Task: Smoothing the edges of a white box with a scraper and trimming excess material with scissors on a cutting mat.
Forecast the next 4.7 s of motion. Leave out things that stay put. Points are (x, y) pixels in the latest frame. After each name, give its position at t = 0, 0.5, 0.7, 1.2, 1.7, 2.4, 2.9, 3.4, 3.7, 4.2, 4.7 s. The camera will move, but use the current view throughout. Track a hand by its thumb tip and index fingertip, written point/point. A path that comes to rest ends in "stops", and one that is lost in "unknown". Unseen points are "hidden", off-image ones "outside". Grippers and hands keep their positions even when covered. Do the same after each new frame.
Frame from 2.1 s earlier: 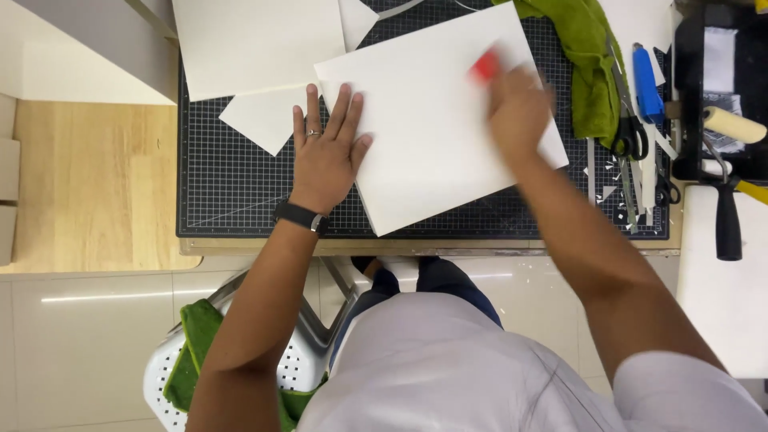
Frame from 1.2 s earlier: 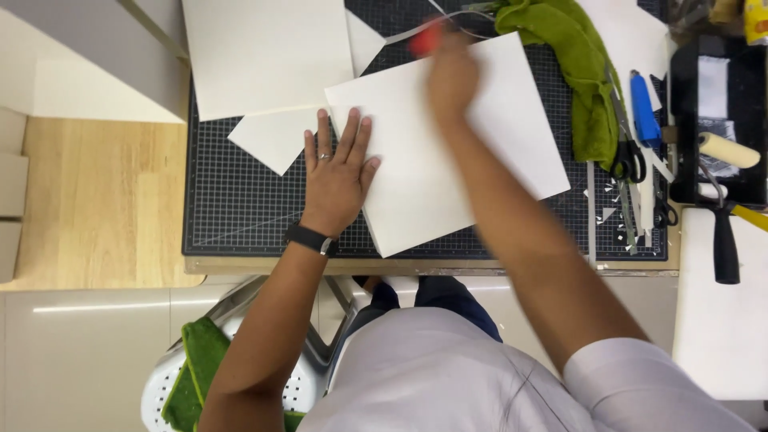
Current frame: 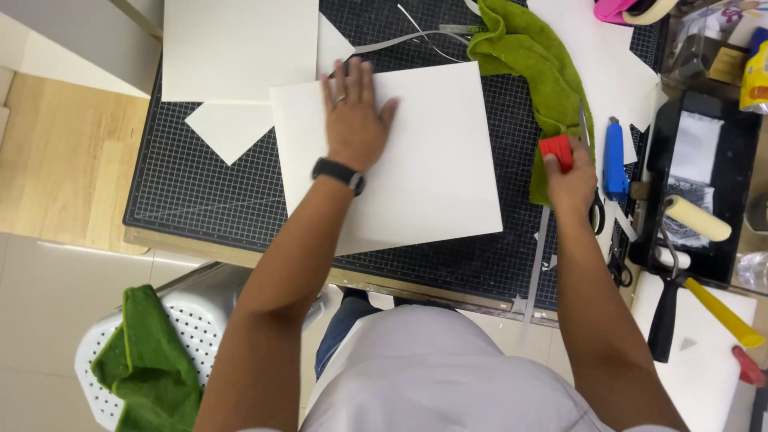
white box: (390, 158) (387, 161) (387, 161) (386, 163) (426, 146) (409, 199) (424, 204) (421, 207) (425, 219) (451, 161) (488, 149)
red scraper: (557, 154) (571, 166) (559, 158) (554, 173) stops
left hand: (399, 97)/(368, 62) (441, 85)/(419, 61) (411, 86)/(388, 67) (304, 151)/(260, 140) (290, 148)/(255, 117) (287, 129)/(289, 89) (364, 220)/(335, 163) (383, 266)/(355, 207) (407, 318)/(370, 248) (393, 175)/(353, 116) (379, 118)/(361, 86)
right hand: (550, 154)/(569, 137) (566, 166)/(580, 148) (554, 161)/(570, 139) (499, 150)/(499, 132) (532, 178)/(562, 146) (469, 309)/(464, 282) (462, 309)/(469, 271) (458, 304)/(461, 268) (457, 308)/(462, 270) (525, 228)/(516, 206) (535, 208)/(525, 185)

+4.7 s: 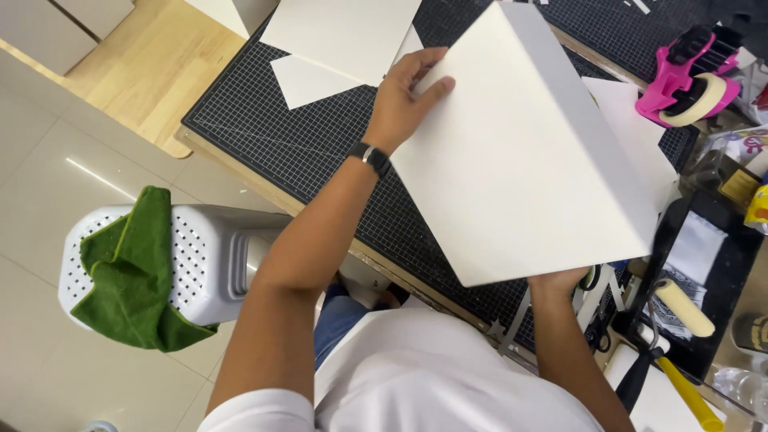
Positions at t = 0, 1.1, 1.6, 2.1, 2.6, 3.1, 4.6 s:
white box: (522, 156) (442, 183) (441, 191) (423, 183) (431, 192) (436, 186) (451, 155)
left hand: (449, 81)/(444, 54) (398, 80)/(420, 58) (369, 70)/(387, 63) (343, 103)/(350, 81) (337, 145)/(339, 122) (338, 149)/(341, 125) outside
right hand: (543, 238)/(540, 215) (530, 219)/(519, 205) (524, 194)/(509, 183) (556, 200)/(535, 193) (566, 197)/(557, 190) (568, 195)/(568, 188) (549, 246)/(552, 228)

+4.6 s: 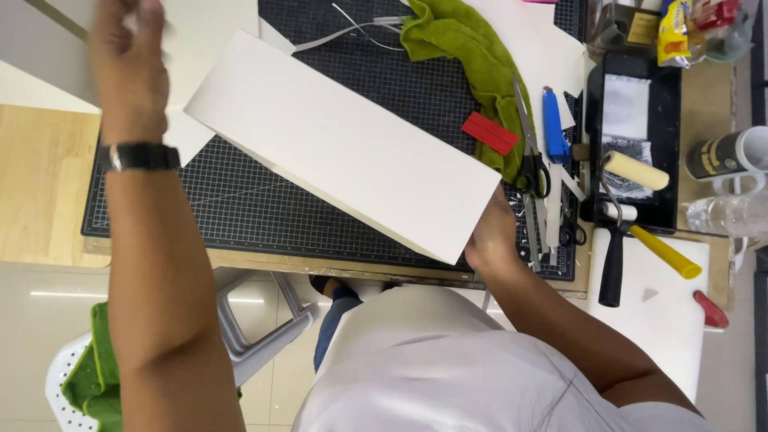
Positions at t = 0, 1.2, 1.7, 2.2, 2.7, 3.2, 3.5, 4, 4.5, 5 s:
white box: (344, 146) (337, 163) (333, 165) (334, 165) (337, 165) (349, 162) (354, 154) (348, 158) stops
large black-handled scissors: (529, 146) (529, 146) (529, 146) (529, 146) (529, 146) (529, 146) (529, 146) (527, 148) (562, 176) (553, 216)
left hand: outside (453, 221)/(421, 140) (448, 219)/(407, 119) (447, 218)/(400, 110) (448, 220)/(393, 105) (443, 217)/(410, 139) (440, 212)/(424, 141) (441, 216)/(458, 160) (439, 219)/(477, 191) (446, 215)/(487, 186)
right hand: (475, 189)/(473, 168) (439, 172)/(443, 175) (425, 149)/(431, 161) (388, 142)/(403, 145) (377, 122)/(387, 132) (454, 138)/(453, 138) (541, 154)/(540, 157) (520, 182)/(540, 176) (540, 235)/(539, 220) (560, 295)/(569, 283)

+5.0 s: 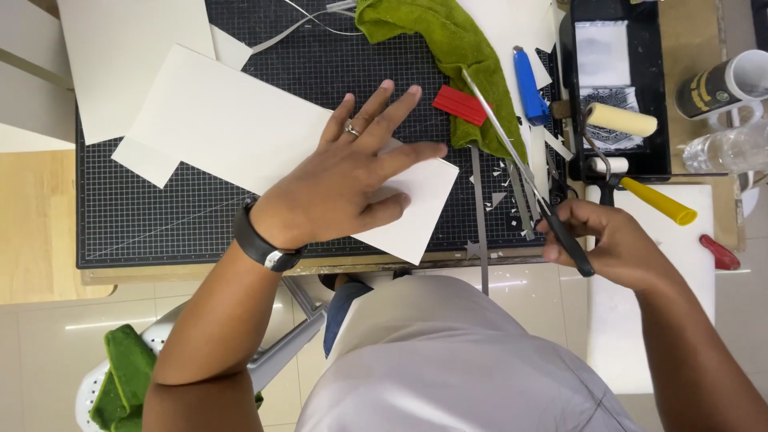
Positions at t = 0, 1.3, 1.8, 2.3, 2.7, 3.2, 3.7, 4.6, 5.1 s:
white box: (294, 151) (278, 196) (277, 196) (273, 193) (270, 189) (267, 190) (260, 195) (258, 204) (254, 207)
large black-handled scissors: (528, 178) (482, 229) (490, 228) (490, 228) (490, 228) (490, 230) (477, 230) (453, 224) (463, 219)
left hand: (405, 194)/(441, 156) (413, 261)/(332, 149) (412, 259)/(335, 148) (409, 259)/(333, 145) (406, 254)/(331, 142) (402, 257)/(327, 141) (399, 261)/(317, 144) (399, 268)/(301, 154) (395, 259)/(285, 157)
right hand: (546, 258)/(555, 244) (533, 301)/(572, 257) (541, 303)/(577, 270) (541, 304)/(599, 268) (545, 303)/(593, 279) (544, 301)/(598, 285) (530, 298)/(569, 289) (500, 286)/(563, 274) (512, 292)/(577, 257)

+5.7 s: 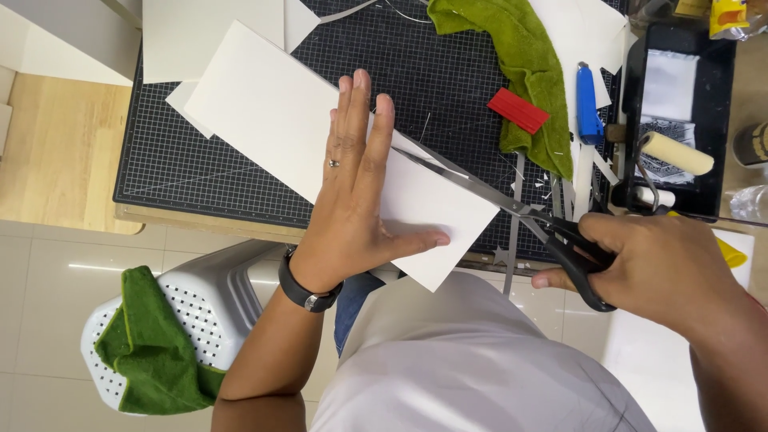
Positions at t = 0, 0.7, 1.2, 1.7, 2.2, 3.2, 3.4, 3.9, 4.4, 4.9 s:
white box: (338, 155) (331, 165) (329, 172) (324, 177) (323, 179) (324, 174) (324, 176) (330, 170) stops
large black-handled scissors: (510, 206) (506, 212) (494, 209) (489, 208) (487, 203) (467, 193) (468, 192) (464, 178) stops
left hand: (458, 237)/(386, 106) (453, 244)/(377, 115) (449, 251)/(377, 125) (446, 255)/(364, 131) (438, 244)/(349, 133) (437, 239)/(339, 125) (438, 244)/(332, 124) (434, 238)/(329, 136) (421, 222)/(327, 153) (410, 218)/(339, 162)
right hand: (542, 287)/(613, 269) (536, 292)/(603, 285) (512, 284)/(586, 274) (512, 280)/(559, 273) (512, 281)/(580, 274) (489, 259)/(555, 253) (491, 263)/(557, 255) (484, 252)/(558, 240) (481, 246)/(551, 241) (488, 249)/(558, 237)

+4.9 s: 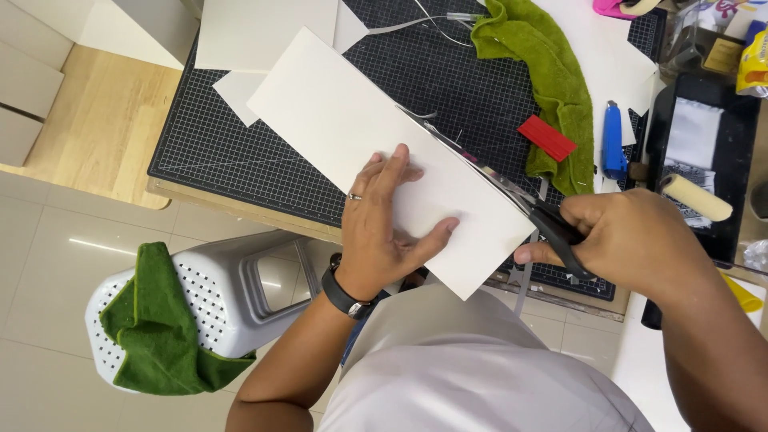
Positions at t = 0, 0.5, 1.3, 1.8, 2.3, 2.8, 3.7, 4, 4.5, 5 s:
white box: (389, 162) (397, 154) (398, 144) (404, 134) (406, 134) (405, 135) (408, 133) (409, 131) (436, 112) (429, 127)
large black-handled scissors: (504, 187) (500, 163) (499, 138) (503, 129) (500, 126) (477, 110) (490, 85) (505, 98) (615, 134) (608, 145)
left hand: (454, 216)/(401, 152) (456, 212)/(439, 178) (467, 190)/(454, 164) (472, 181)/(461, 153) (473, 179)/(463, 152) (468, 183)/(459, 157) (469, 181)/(461, 155) (471, 183)/(462, 158) (464, 146)/(453, 75) (522, 300)/(544, 250)
right hand: (519, 258)/(589, 253) (515, 233)/(590, 230) (509, 204)/(592, 194) (509, 189)/(577, 192) (510, 193)/(572, 189) (481, 176)/(564, 163) (516, 161)/(528, 157) (531, 181)/(542, 170) (582, 159)/(616, 182) (535, 142)/(549, 123)

